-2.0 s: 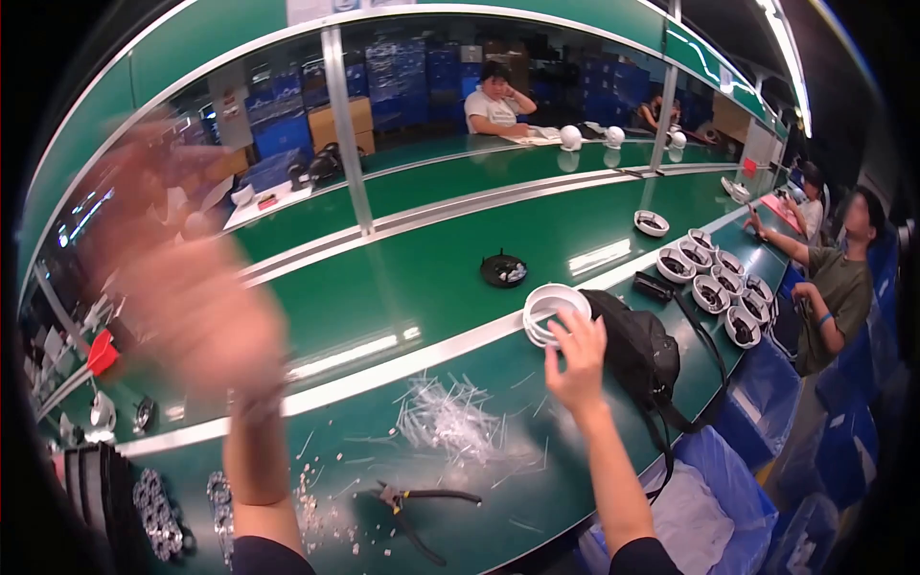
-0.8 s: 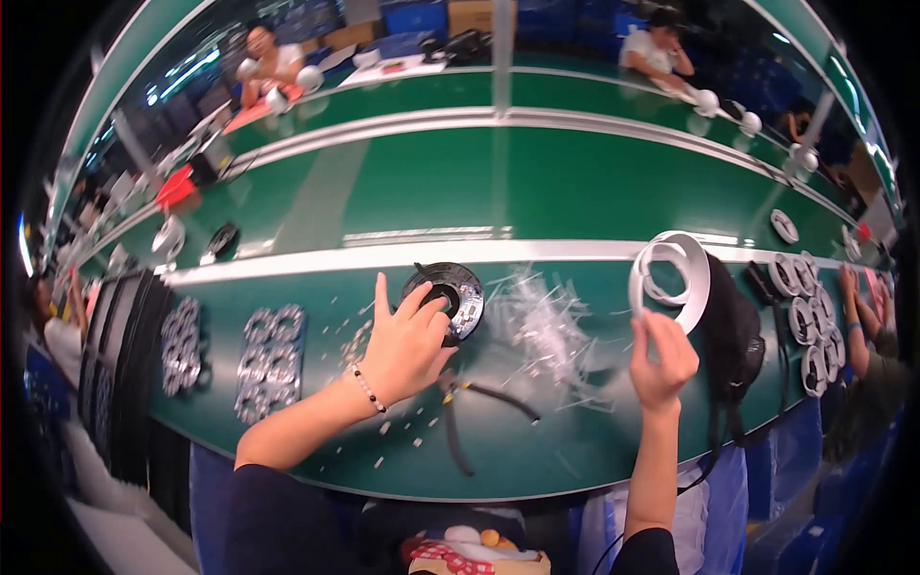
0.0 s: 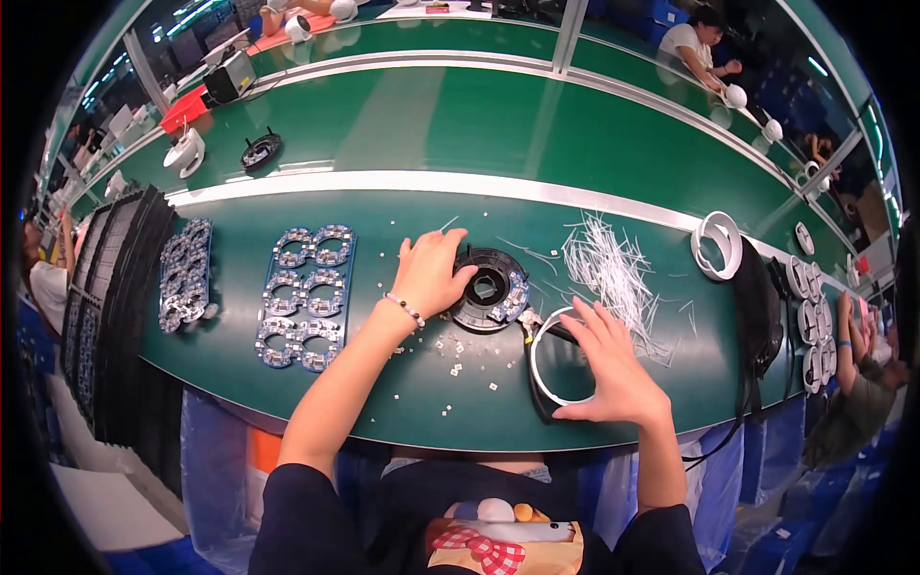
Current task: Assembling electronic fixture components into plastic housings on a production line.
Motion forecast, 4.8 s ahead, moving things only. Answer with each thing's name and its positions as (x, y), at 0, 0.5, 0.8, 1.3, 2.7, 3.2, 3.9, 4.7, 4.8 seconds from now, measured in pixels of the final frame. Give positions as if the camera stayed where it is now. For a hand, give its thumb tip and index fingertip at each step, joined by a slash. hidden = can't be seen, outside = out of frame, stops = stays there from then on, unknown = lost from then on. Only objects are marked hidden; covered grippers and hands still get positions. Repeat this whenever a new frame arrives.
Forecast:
black round insert with circuit board: (486, 290) (488, 270) (486, 277) (484, 292) (467, 271) (468, 274) (477, 277) (567, 142) (565, 140)
white plastic housing ring: (572, 356) (517, 262) (500, 272) (501, 285) (463, 268) (464, 273) (480, 278) (568, 143) (567, 141)
left hand: (467, 267)/(463, 233) (464, 252)/(460, 236) (449, 263)/(498, 255) (457, 247)/(506, 255) (438, 268)/(486, 230) (438, 272)/(489, 236) (436, 240)/(492, 250) (503, 137)/(511, 148) (506, 137)/(512, 145)
right hand: (564, 412)/(570, 317) (488, 311)/(554, 228) (472, 332)/(543, 236) (483, 359)/(537, 238) (452, 348)/(504, 216) (445, 347)/(505, 214) (493, 324)/(499, 294) (691, 258)/(709, 240) (693, 261)/(710, 244)

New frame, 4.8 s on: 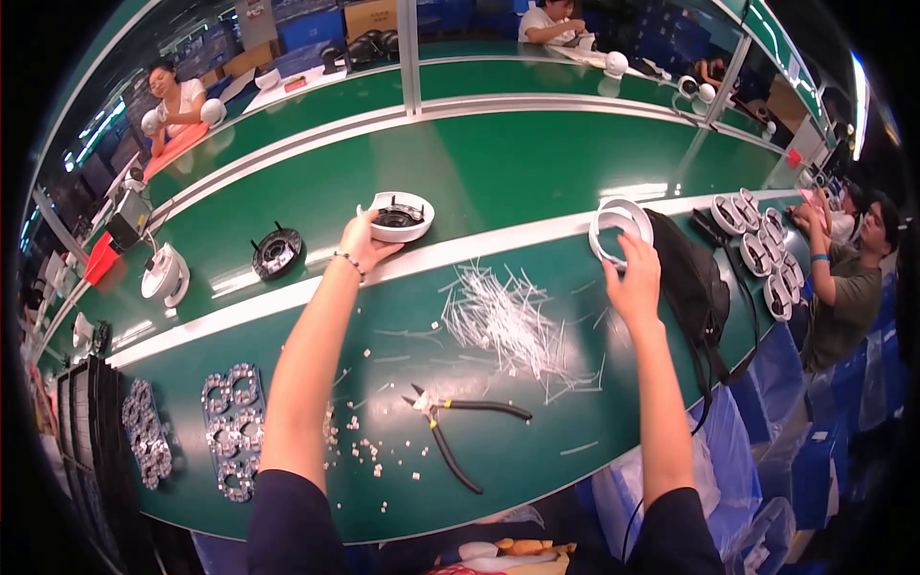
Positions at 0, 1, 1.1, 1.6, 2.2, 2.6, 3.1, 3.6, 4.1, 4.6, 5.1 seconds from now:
black round insert with circuit board: (397, 218) (381, 229) stops
white plastic housing ring: (398, 218) (382, 230) stops
black round insert with circuit board: (276, 253) (307, 235) (307, 260) (315, 345) (297, 342) (332, 367) (334, 390) (322, 402) (321, 406) (343, 402) (388, 239)
white plastic housing ring: (624, 231) (555, 275) (487, 381) (449, 452) (434, 396) (327, 380) (313, 404) (305, 410) (310, 415) (340, 412) (390, 240)
left hand: (375, 211)/(387, 215) (291, 237)/(281, 224) (292, 265)/(281, 247) (302, 359)/(285, 339) (295, 366)/(271, 339) (293, 406)/(331, 346) (290, 364)/(333, 345) (263, 371)/(327, 346) (289, 391)/(329, 353) (313, 357)/(363, 357) (356, 225)/(377, 222)
right hand: (606, 267)/(618, 243) (553, 330)/(564, 336) (487, 422)/(498, 419) (441, 461)/(436, 361) (452, 444)/(455, 312) (334, 422)/(385, 298) (338, 447)/(356, 320) (340, 447)/(334, 326) (324, 444)/(355, 345) (384, 426)/(370, 403) outside

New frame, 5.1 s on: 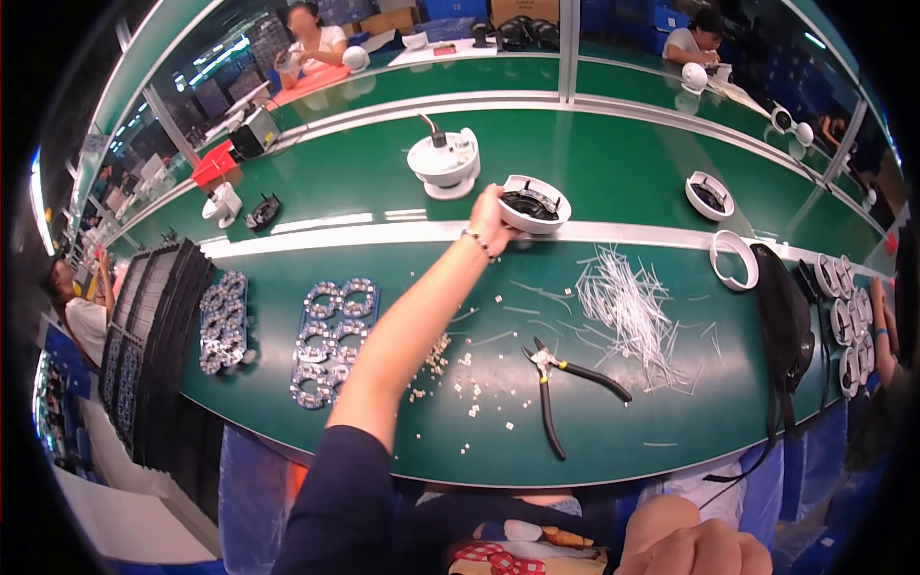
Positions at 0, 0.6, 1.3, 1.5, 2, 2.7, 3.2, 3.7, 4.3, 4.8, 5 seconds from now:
black round insert with circuit board: (530, 206) (557, 182) (594, 136) stops
white plastic housing ring: (533, 206) (557, 182) (595, 136) stops
black round insert with circuit board: (263, 213) (263, 213) (263, 213) (263, 213) (263, 213) (263, 213) (263, 213) (263, 213) (358, 192) (395, 199) (434, 269)
black and yellow cutting pliers: (556, 374) (556, 374) (556, 374) (556, 374) (620, 274) (566, 102) (571, 134) (595, 122) (548, 233) (555, 400) (576, 395)
left hand: (499, 187)/(517, 190) (525, 178)/(506, 166) (438, 224)/(422, 178) (449, 224)/(435, 179) (434, 159)/(423, 136) (505, 160)/(492, 142) (531, 140)/(529, 140) (560, 143)/(560, 139) (357, 196)/(349, 183) (355, 211)/(362, 192) (386, 281)/(394, 262)
right hand: outside outside (555, 459)/(576, 378) (569, 447)/(587, 367) (656, 310)/(649, 272) (604, 104)/(583, 81) (604, 127)/(582, 113) (628, 118)/(614, 107) (597, 248)/(568, 202) (556, 432)/(579, 397) (568, 425)/(598, 391)

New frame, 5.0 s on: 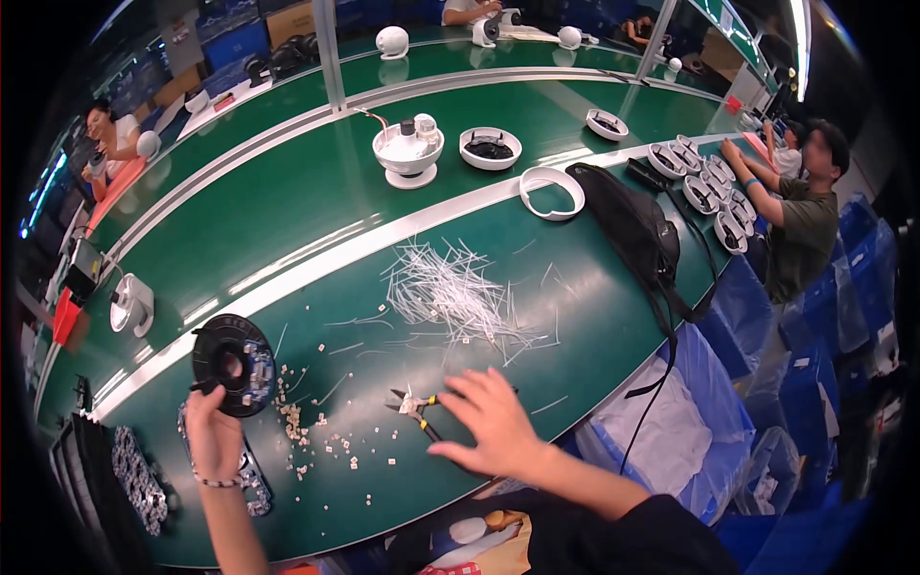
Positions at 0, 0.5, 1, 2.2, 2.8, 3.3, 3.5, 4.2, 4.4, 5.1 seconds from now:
black round insert with circuit board: (233, 365) (293, 382) (290, 381) (334, 433) (315, 443) (319, 428) (306, 420) (416, 284) (529, 207) (540, 190)
white plastic housing ring: (551, 193) (545, 205) (451, 394) (324, 442) (311, 445) (315, 434) (310, 426) (423, 286) (529, 208) (544, 192)
left hand: (215, 388)/(213, 365) (282, 410)/(275, 375) (278, 408)/(280, 383) (290, 404)/(332, 387) (256, 410)/(319, 385) (274, 429)/(312, 385) (256, 418)/(296, 386) (258, 411)/(317, 390) (271, 410)/(327, 391) (279, 406)/(317, 389)
right hand: (443, 435)/(451, 392) (557, 227)/(561, 221) (410, 442)/(406, 428) (346, 496)/(345, 375) (339, 487)/(317, 381) (321, 482)/(335, 378) (330, 488)/(307, 428) (446, 320)/(429, 313) (532, 225)/(519, 208) (560, 212)/(552, 204)

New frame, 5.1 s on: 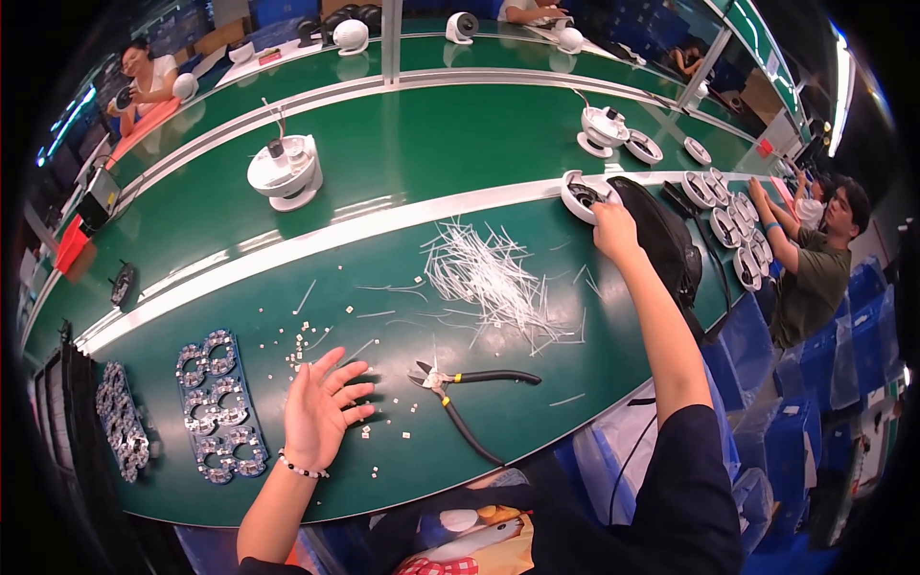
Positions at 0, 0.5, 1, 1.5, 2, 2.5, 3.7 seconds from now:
black round insert with circuit board: (588, 196) (511, 159) (613, 143) stops
white plastic housing ring: (591, 198) (512, 161) (613, 144) stops
black and yellow cutting pliers: (451, 387) (451, 387) (451, 387) (470, 362) (415, 96) (398, 117) (505, 377)
left hand: (301, 360)/(341, 349) (294, 359)/(332, 350) (323, 372)/(358, 361) (298, 358)/(316, 337) (311, 145)/(308, 134) (352, 120)/(349, 121) (279, 214)/(276, 182)
right hand: (601, 220)/(595, 212) (511, 176)/(503, 156) (507, 478)/(499, 381) (530, 364)/(507, 333) (460, 102)/(445, 81) (433, 111)/(415, 96) (526, 403)/(529, 355)

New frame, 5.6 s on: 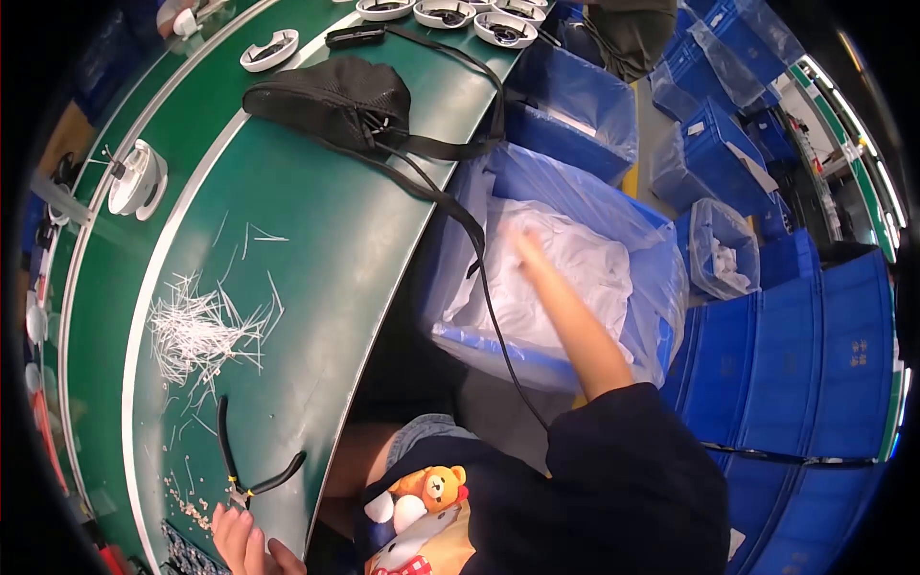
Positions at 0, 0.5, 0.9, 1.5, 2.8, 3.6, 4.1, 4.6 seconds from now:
white packing sheet: (546, 280) (546, 268) (521, 284) (441, 129) (319, 413) (473, 312) (832, 487) (778, 236)
left hand: (262, 545)/(249, 528) (240, 547)/(230, 533) (437, 429)/(465, 329) (178, 257)/(165, 204) (266, 374)/(251, 308) (435, 406)/(417, 299) (292, 430)/(260, 342) (302, 414)/(311, 311)
right hand: (518, 208)/(543, 210) (520, 226)/(515, 224) (443, 436)/(430, 437) (589, 168)/(599, 143) (301, 435)/(222, 421) (490, 210)/(476, 220) (833, 485)/(853, 491) (828, 289)/(858, 312)

